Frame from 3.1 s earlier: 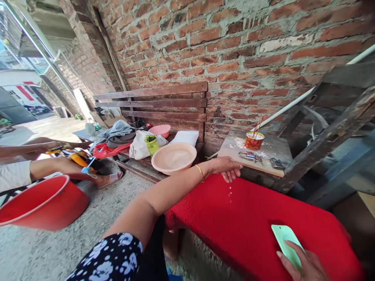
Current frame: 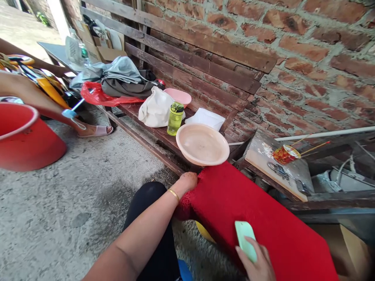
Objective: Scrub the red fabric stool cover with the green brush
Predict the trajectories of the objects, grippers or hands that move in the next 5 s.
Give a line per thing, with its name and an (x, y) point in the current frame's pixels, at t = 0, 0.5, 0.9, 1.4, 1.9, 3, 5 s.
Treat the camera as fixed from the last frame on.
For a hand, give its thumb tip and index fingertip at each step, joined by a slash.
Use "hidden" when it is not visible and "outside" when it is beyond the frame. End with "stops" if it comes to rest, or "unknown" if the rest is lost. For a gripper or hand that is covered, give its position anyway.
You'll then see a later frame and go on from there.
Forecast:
light green scrub brush: (247, 240) (207, 183) (234, 194) (246, 195) (221, 176) (235, 173) hidden
left hand: (196, 180)/(194, 180) (192, 188)/(193, 186) unknown
right hand: (238, 243)/(242, 237) (203, 189)/(206, 184) (227, 194)/(231, 192) (241, 197)/(244, 196) (219, 182)/(221, 178) (230, 175)/(233, 174) unknown

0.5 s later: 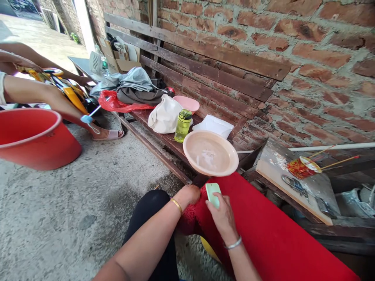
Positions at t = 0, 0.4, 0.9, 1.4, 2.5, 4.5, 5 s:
light green scrub brush: (214, 194) (244, 209) (257, 211) (229, 188) (244, 185) hidden (260, 241)
right hand: (210, 202)/(212, 195) (235, 208)/(240, 207) (252, 214)/(255, 212) (227, 194)/(229, 189) (239, 187)/(243, 186) unknown

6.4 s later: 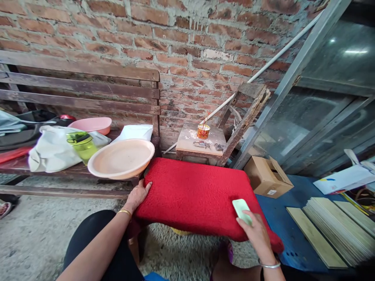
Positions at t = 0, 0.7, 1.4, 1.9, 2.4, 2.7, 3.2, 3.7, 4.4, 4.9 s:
light green scrub brush: (242, 211) (271, 220) (279, 232) (272, 243) (275, 239) (277, 229) (238, 216) (255, 220) (181, 210) (172, 210)
right hand: (242, 217)/(244, 213) (265, 222)/(270, 221) (270, 231)/(285, 229) (264, 232)/(266, 237) (261, 230)/(265, 235) (264, 224)/(277, 227) (235, 222)/(239, 218) (253, 224)/(257, 222) (180, 220)/(184, 213) (169, 219)/(174, 211)

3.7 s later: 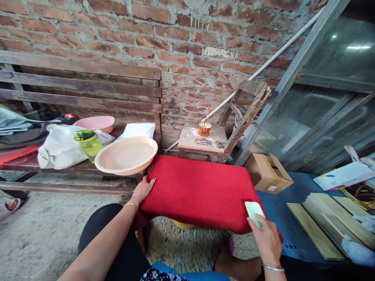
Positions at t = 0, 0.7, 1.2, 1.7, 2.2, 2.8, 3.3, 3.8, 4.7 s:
light green scrub brush: (255, 214) (184, 205) (175, 204) (182, 203) (207, 208) (218, 210) (209, 210) (209, 212) (208, 204)
right hand: (253, 217)/(257, 216) (183, 213)/(186, 207) (173, 213)/(178, 206) (178, 212)/(183, 205) (201, 213)/(208, 208) (212, 213)/(219, 210) (206, 216)/(211, 211) (206, 218)/(212, 212) (199, 208)/(203, 203)

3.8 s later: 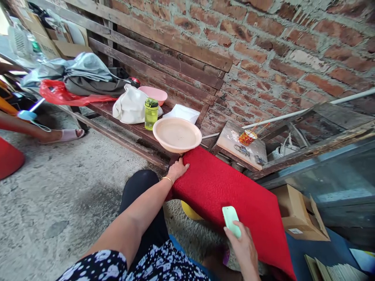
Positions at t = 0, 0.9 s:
light green scrub brush: (231, 221) (234, 213)
right hand: (230, 226)/(233, 223) (224, 212)/(227, 209)

